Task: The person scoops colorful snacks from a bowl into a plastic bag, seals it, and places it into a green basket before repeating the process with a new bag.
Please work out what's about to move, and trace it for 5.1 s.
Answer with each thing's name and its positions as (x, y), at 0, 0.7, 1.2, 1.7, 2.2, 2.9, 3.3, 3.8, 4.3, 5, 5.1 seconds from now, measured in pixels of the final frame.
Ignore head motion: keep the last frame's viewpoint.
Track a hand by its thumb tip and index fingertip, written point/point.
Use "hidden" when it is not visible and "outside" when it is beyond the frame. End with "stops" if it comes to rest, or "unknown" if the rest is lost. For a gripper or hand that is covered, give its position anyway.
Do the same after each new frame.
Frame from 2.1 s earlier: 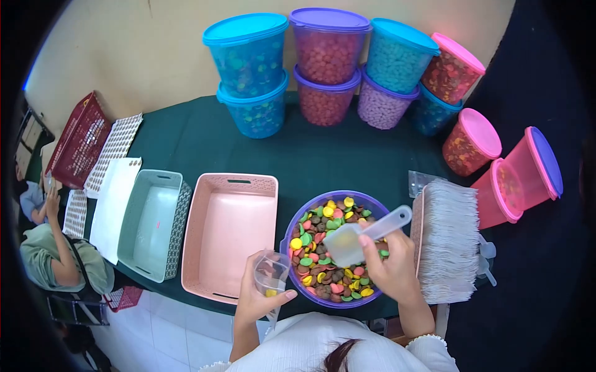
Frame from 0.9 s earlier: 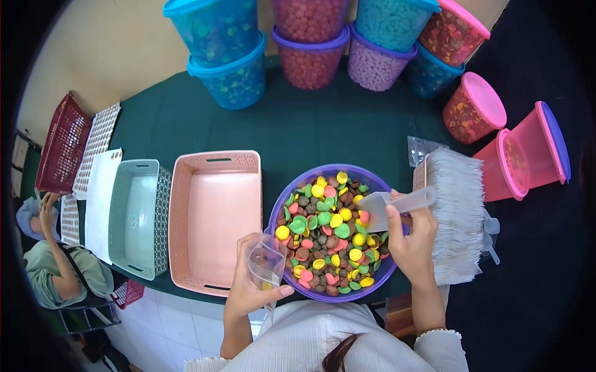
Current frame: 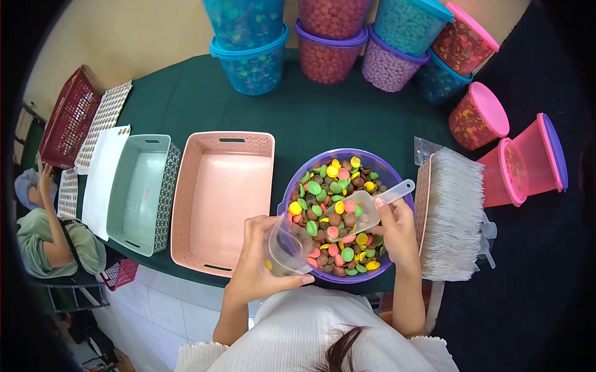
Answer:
translucent plastic scoop: (363, 210) (366, 185) (362, 164) (361, 160) (396, 209) (390, 213) (365, 209) (365, 204) (361, 204) (379, 208) (382, 210)
clear plastic zip bag: (288, 251) (323, 258) (327, 246) (325, 244) (232, 271) (268, 277) (271, 281) (286, 267) (315, 259) (284, 299) (266, 318)
left hand: (310, 279)/(279, 216) (353, 276)/(321, 219) (355, 264)/(327, 207) (359, 263)/(325, 205) (184, 266)/(231, 218) (244, 270)/(274, 237) (249, 297)/(271, 233) (308, 294)/(284, 233) (328, 280)/(301, 227) (315, 308)/(266, 274) (301, 317)/(249, 288)
right hand: (378, 200)/(371, 198) (397, 188)/(391, 188) (386, 185)/(388, 175) (390, 182)/(388, 169) (410, 223)/(411, 220) (408, 227)/(411, 224) (384, 218)/(389, 213) (386, 210)/(389, 206) (398, 225)/(405, 213) (362, 277)/(378, 250) (280, 342)/(280, 312)

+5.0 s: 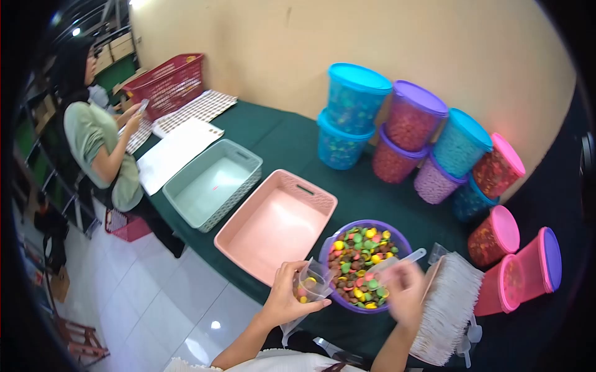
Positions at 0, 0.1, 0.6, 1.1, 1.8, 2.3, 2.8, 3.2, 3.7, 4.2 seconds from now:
clear plastic zip bag: (309, 288) (297, 291) (199, 305) (161, 298) (163, 217) (185, 191) (187, 177) (188, 171) (187, 192) (203, 188)
left hand: (327, 304)/(308, 266) (314, 306)/(290, 271) (175, 303)/(164, 276) (126, 281)/(129, 278) (141, 193)/(146, 193) (172, 158)/(176, 162) (170, 156)/(173, 151) (173, 148)/(175, 147) (184, 158)/(187, 164) (191, 152)/(199, 144)
right hand: (374, 276)/(386, 269) (296, 309)/(311, 286) (181, 289)/(186, 278) (135, 276)/(137, 276) (152, 187)/(151, 192) (180, 162)/(180, 161) (181, 159)/(184, 154) (175, 150)/(175, 149) (187, 169)/(188, 171) (186, 182)/(194, 182)

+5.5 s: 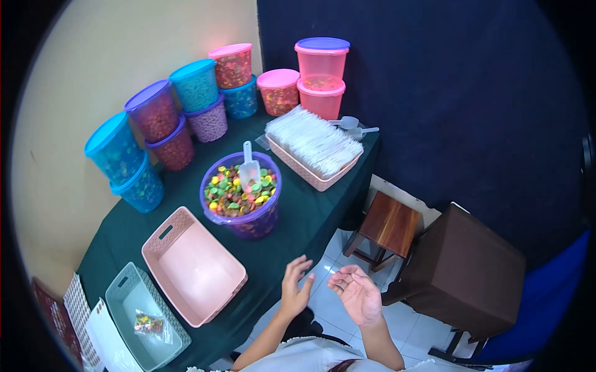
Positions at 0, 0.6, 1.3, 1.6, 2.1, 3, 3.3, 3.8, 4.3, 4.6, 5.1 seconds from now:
clear plastic zip bag: hidden hidden hidden hidden hidden hidden (322, 104) (222, 239) (193, 271) (194, 269) (218, 244)
left hand: (312, 275)/(310, 262) (318, 139)/(318, 137) (319, 136)/(320, 137) (316, 134)/(309, 131) (313, 137)/(293, 124) (306, 155)/(287, 148) (260, 211)/(250, 203) (176, 237)/(214, 215) (153, 283)/(182, 238) (164, 272)/(185, 237) (180, 231)/(200, 215)
right hand: (355, 276)/(343, 270) (403, 173)/(402, 175) (376, 135)/(375, 136) (372, 135)/(371, 136) (323, 142)/(316, 138) (332, 130)/(331, 128) (329, 109)/(329, 111) (226, 228)/(227, 234) (205, 259)/(202, 235) (189, 259)/(168, 244) (222, 233)/(215, 232)

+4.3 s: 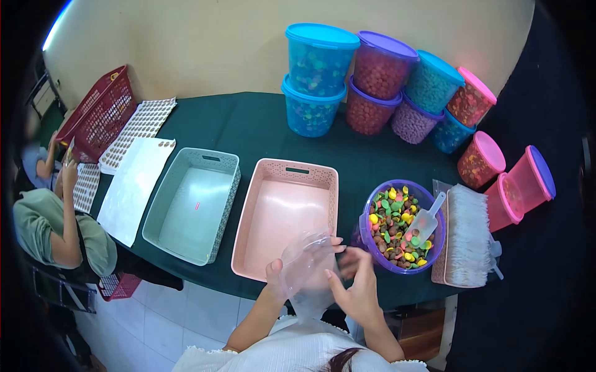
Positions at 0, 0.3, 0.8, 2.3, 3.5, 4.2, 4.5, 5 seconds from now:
translucent plastic scoop: (426, 221) (426, 221) (426, 221) (426, 221) (426, 221) (427, 223) (437, 240) (414, 256)
clear plastic zip bag: (308, 274) (317, 284) (365, 291) (416, 205) (406, 246) (376, 259) (384, 262) (385, 266)
left hand: (262, 256)/(330, 231) (289, 267)/(333, 234) (349, 245)/(370, 235) (380, 212)/(376, 213) (420, 273)/(439, 229) (391, 286)/(369, 234) (397, 283)/(381, 238) (396, 287)/(383, 241)
right hand: (329, 272)/(349, 249) (320, 266)/(321, 241) (377, 285)/(378, 285) (447, 211)/(447, 212) (435, 267)/(436, 261) (439, 231)/(433, 210) (442, 236)/(445, 219) (421, 253)/(439, 251)

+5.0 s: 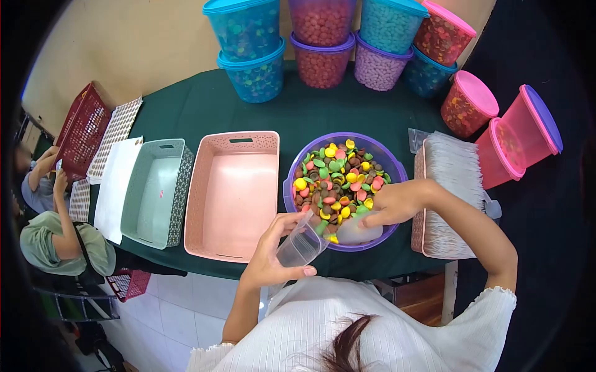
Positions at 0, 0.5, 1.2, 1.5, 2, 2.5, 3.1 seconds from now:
translucent plastic scoop: (361, 228) (346, 207) (331, 183) (375, 170) (383, 210) (357, 185) (352, 192)
clear plastic zip bag: (301, 245) (293, 236) (272, 240) (261, 244) (284, 235) (296, 242) (298, 244)
left hand: (315, 272)/(302, 212) (306, 256)/(298, 206) (282, 264)/(271, 213) (275, 263)/(257, 218) (290, 265)/(282, 210) (308, 268)/(292, 213) (311, 266)/(300, 215)
right hand: (361, 227)/(396, 221) (348, 194)/(375, 203) (340, 163)/(358, 184) (386, 169)/(399, 168) (385, 232)/(399, 200) (364, 204)/(371, 170) (365, 212)/(356, 180)

